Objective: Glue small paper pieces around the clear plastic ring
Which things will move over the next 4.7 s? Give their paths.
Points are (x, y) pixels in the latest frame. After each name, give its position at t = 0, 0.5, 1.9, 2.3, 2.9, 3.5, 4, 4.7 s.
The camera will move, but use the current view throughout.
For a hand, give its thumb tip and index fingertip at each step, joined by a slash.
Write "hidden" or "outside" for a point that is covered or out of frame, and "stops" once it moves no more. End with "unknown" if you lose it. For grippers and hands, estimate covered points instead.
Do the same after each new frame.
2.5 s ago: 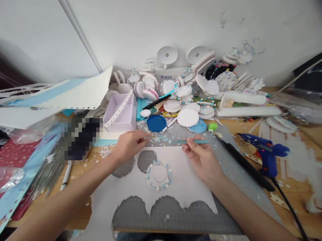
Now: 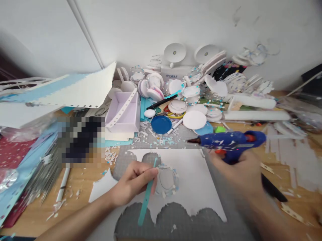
teal tweezers: (147, 193) (148, 202) (147, 203) (149, 203) (156, 215) (205, 212) (201, 153) (194, 159)
blue hot glue gun: hidden (184, 147) (214, 151) (245, 155) (276, 159) stops
tiny blue paper piece: (156, 159) (159, 167) (158, 167) (153, 162) (150, 160) (171, 167) (177, 160) (170, 170)
left hand: (158, 168)/(152, 195) (161, 177)/(152, 209) (161, 178)/(152, 208) (157, 173)/(158, 201) (157, 166)/(168, 195) (179, 170)/(174, 206) (161, 168)/(157, 175) (162, 169)/(154, 182)
right hand: (211, 150)/(217, 157) (192, 167)/(200, 176) (204, 157)/(211, 165) unknown

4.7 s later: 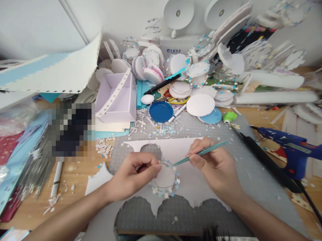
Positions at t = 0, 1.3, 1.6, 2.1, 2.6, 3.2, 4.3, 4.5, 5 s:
teal tweezers: (200, 153) (194, 152) (194, 154) (205, 141) (197, 155) (200, 151) (200, 152) (201, 150) (209, 159)
clear plastic ring with paper decorations: (165, 179) (166, 182) (166, 182) (166, 169) (164, 162) (166, 164) (167, 167) (166, 165) (166, 162)
left hand: (161, 164)/(152, 178) (162, 167)/(152, 182) (162, 165)/(153, 181) (157, 158)/(152, 172) (157, 156)/(156, 170) (158, 158)/(157, 172) (160, 160)/(154, 176) (159, 158)/(160, 171) (163, 165)/(163, 171)
right hand: (190, 154)/(193, 156) (189, 153)/(189, 153) (188, 155)/(189, 156) (197, 141)/(192, 147) (176, 158)/(177, 164) (178, 159)/(179, 167) (178, 161)/(180, 168) (179, 158)/(181, 165) (186, 155)/(180, 148)

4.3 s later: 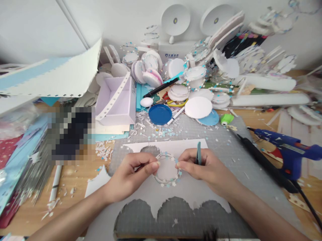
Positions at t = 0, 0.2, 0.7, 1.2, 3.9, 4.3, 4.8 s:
teal tweezers: (199, 154) (199, 152) (207, 160) (188, 180) (140, 158) (242, 133) (209, 139)
clear plastic ring with paper decorations: (167, 169) (166, 167) (165, 164) (168, 168) hidden (164, 184) (165, 181)
left hand: (159, 162)/(154, 178) (159, 160)/(160, 173) (163, 167)/(163, 173) (164, 171)/(162, 177) unknown
right hand: (177, 163)/(180, 170) (178, 160)/(180, 167) (185, 157)/(179, 150) (187, 168)/(174, 177) (144, 159)/(150, 166) (248, 110)/(216, 129) (195, 138)/(196, 138)

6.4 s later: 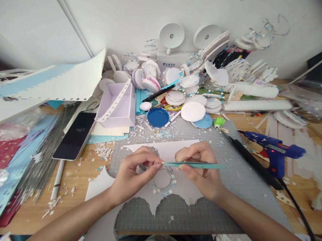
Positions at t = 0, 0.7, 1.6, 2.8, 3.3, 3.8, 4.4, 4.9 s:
teal tweezers: (195, 165) (193, 159) (191, 159) (137, 187) (134, 188) (137, 189) (140, 198) (142, 192)
blue hot glue gun: (276, 148) (276, 148) (276, 148) (276, 148) (276, 148) (319, 136) (204, 152) (200, 149)
tiny white paper piece: (163, 163) (161, 160) (162, 161) (141, 147) (145, 152) (149, 152) (154, 160) (154, 155)
left hand: (160, 164)/(164, 165) (158, 161)/(161, 162) (160, 162)/(163, 162) (143, 151)/(141, 172) (146, 154)/(142, 175) (148, 158)/(146, 179) (154, 167)/(149, 190) (152, 163)/(148, 186)
right hand: (182, 164)/(189, 157) (180, 162)/(184, 159) (180, 161)/(184, 162) unknown

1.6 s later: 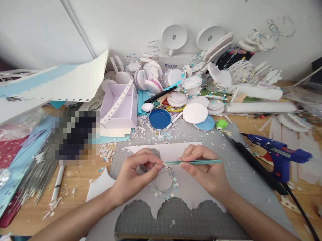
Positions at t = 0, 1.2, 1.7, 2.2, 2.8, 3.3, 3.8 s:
teal tweezers: (194, 162) (139, 190) (136, 191) (139, 193) (141, 201) (144, 196) (136, 171)
blue hot glue gun: (280, 151) (280, 151) (280, 151) outside (206, 155) (203, 152) (203, 141)
tiny white paper piece: (164, 163) (143, 149) (147, 154) (151, 155) (156, 163) (156, 157) (144, 144)
left hand: (162, 164)/(165, 164) (145, 154)/(143, 175) (148, 157)/(144, 177) (150, 160)/(147, 182) (156, 169)/(150, 193) (154, 166)/(150, 189) (143, 147)/(140, 162)

